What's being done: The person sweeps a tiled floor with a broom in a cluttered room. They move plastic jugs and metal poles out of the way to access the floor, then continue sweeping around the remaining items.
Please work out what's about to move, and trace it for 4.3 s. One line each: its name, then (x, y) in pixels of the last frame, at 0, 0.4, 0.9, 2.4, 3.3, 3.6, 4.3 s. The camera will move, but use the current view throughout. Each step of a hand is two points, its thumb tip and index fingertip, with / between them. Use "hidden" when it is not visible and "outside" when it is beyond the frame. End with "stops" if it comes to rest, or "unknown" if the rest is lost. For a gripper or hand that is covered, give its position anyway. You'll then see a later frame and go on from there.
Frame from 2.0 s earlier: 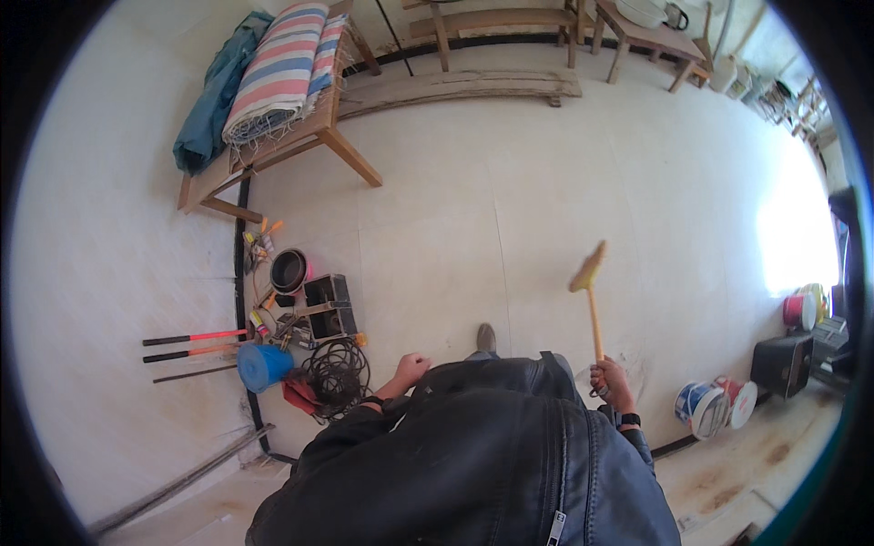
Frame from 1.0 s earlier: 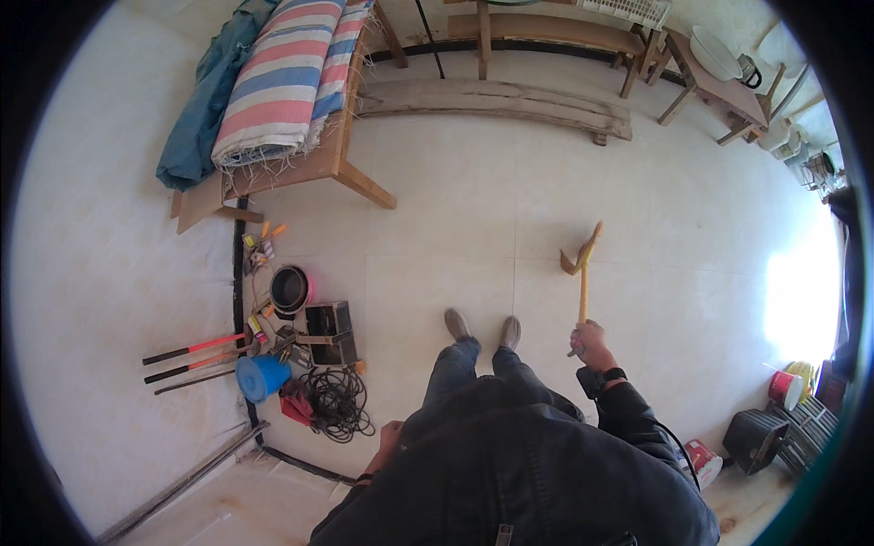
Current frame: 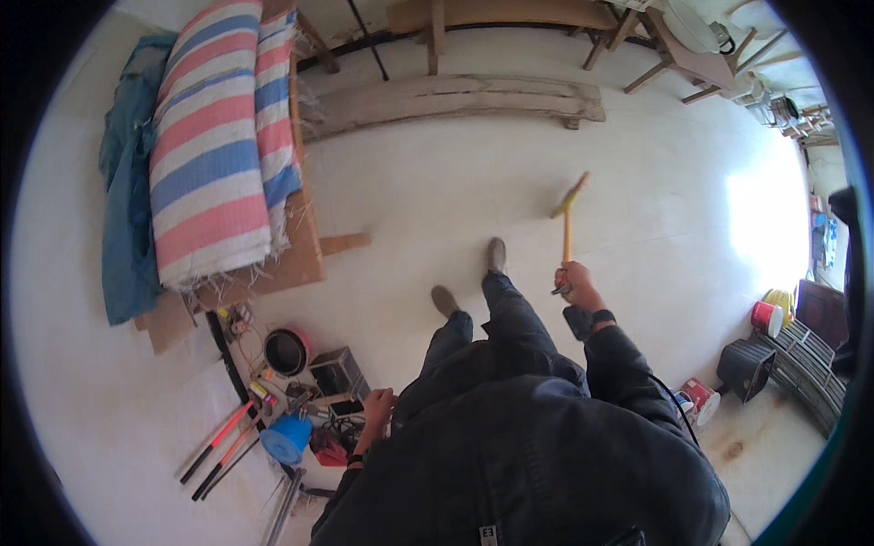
yellow-handled broom: (568, 229) (487, 166) (604, 145) (641, 87) (676, 135) (675, 126) (684, 136)
left hand: (391, 393)/(391, 396) (388, 338)/(385, 345) (402, 280)/(397, 289) (490, 210)/(484, 219) (550, 185)/(536, 194) (556, 175)/(544, 184) (562, 181)/(549, 189)
right hand: (561, 263)/(560, 266) (530, 201)/(527, 204) (602, 177)/(604, 181) (665, 113)/(658, 114) (705, 168)/(698, 166) (695, 156)/(690, 155) (705, 175)/(696, 175)

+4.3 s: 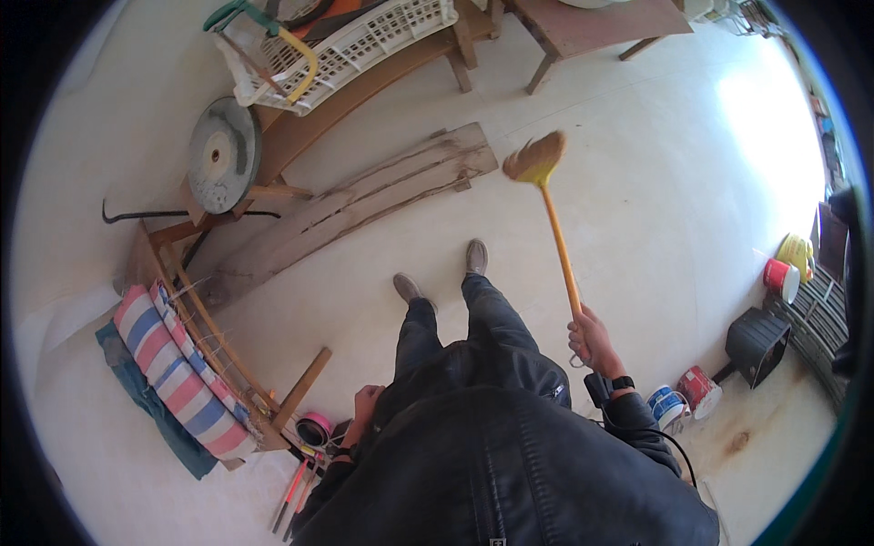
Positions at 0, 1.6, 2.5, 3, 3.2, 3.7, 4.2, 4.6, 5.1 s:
yellow-handled broom: (559, 238) (463, 194) (420, 130) (389, 111) (447, 113) (526, 120) (550, 158) (529, 116) (597, 177)
left hand: (383, 386)/(380, 389) (378, 373)/(379, 376) (350, 357)/(355, 360) (356, 351)/(358, 355) (367, 345)/(368, 349) (368, 320)/(370, 324) (364, 311)/(365, 316) (375, 315)/(374, 320) (391, 299)/(391, 305)
right hand: (578, 314)/(573, 302) (509, 265)/(507, 250) (433, 164)/(431, 167) (395, 156)/(396, 152) (452, 148)/(450, 148) (544, 261)/(554, 235) (552, 256)/(559, 239) (546, 180)/(540, 172) (586, 226)/(585, 223)

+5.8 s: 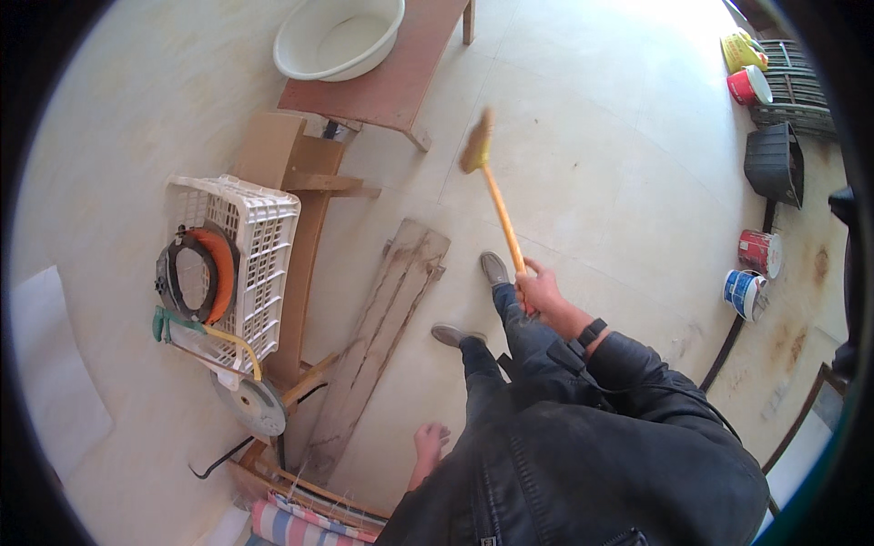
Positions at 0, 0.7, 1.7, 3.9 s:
yellow-handled broom: (500, 203) (561, 238) (570, 336) (626, 469)
left hand: (438, 424)/(442, 425) (424, 429)/(428, 431) (461, 459)/(462, 466) (581, 356)/(568, 352)
right hand: (517, 276)/(523, 259) (576, 302)/(579, 287) (611, 378)/(603, 364) (606, 467)/(602, 468)

